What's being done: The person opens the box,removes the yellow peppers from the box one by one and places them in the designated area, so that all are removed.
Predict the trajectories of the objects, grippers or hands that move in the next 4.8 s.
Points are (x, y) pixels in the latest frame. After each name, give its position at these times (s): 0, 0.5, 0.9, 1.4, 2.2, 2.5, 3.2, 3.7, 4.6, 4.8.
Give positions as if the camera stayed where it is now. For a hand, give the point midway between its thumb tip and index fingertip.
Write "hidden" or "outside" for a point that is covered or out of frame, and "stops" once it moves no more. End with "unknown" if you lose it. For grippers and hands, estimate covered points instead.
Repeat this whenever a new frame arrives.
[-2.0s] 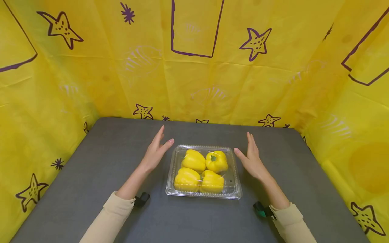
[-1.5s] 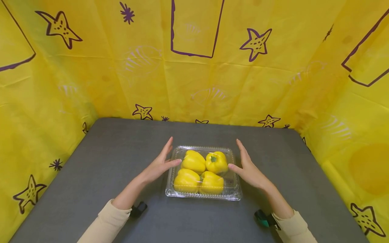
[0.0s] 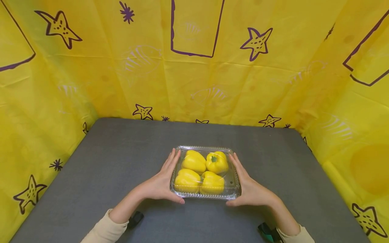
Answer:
left hand: (179, 176) (182, 172) (184, 169) (186, 169) (182, 169) (182, 169) (179, 170) (178, 170) (173, 169) (173, 169)
right hand: (227, 180) (226, 176) (225, 174) stops

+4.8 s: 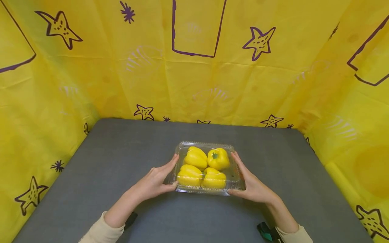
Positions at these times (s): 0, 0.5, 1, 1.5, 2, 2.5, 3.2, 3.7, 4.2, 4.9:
right hand: (228, 174) (229, 173) (228, 172) (228, 164) (231, 146) (233, 133) (230, 134) (230, 139) (235, 142) (223, 157)

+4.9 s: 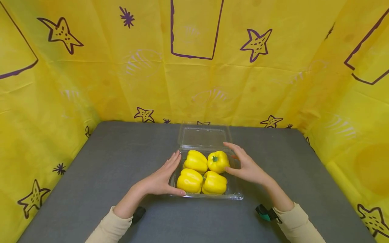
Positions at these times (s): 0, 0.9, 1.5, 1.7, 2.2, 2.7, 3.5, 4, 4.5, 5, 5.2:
yellow bell pepper: (218, 162) (218, 162) (218, 162) (218, 162) (219, 161) (221, 158) (231, 150) (238, 144) (245, 139) (245, 136) (245, 135)
right hand: (222, 157) (216, 164) (215, 164) (216, 164) (216, 163) (219, 159) (228, 149) (237, 143) (245, 137) stops

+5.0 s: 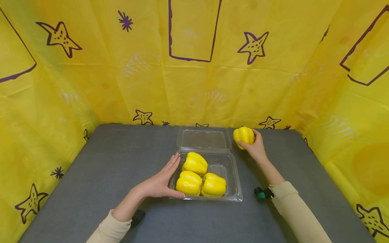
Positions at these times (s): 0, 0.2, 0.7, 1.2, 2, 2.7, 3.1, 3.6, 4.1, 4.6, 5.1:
right hand: (245, 136) (244, 136) (242, 137) (241, 138) (243, 138) (244, 138) (237, 141) (229, 148) (221, 158) (215, 171) (212, 177)

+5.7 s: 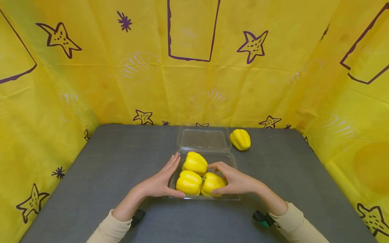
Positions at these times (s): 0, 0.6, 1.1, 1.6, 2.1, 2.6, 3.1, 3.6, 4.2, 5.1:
yellow bell pepper: (213, 184) (213, 184) (213, 184) (213, 184) (214, 180) (219, 174) (228, 164) (239, 155) (251, 148) (260, 143)
right hand: (207, 181) (206, 185) (205, 186) (205, 186) (207, 182) (212, 174) (225, 161) (238, 151) (252, 144) (263, 138)

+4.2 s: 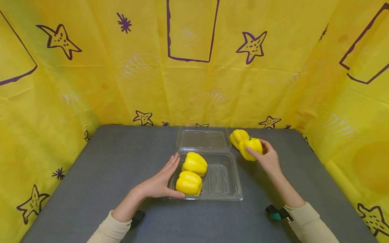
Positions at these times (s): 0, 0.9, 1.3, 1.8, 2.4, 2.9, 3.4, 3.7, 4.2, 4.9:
yellow bell pepper: (250, 148) (260, 144) stops
right hand: (251, 144) (263, 138) (264, 137) (262, 137) (261, 138) (260, 137) (260, 137) (260, 134) (252, 132) (221, 142)

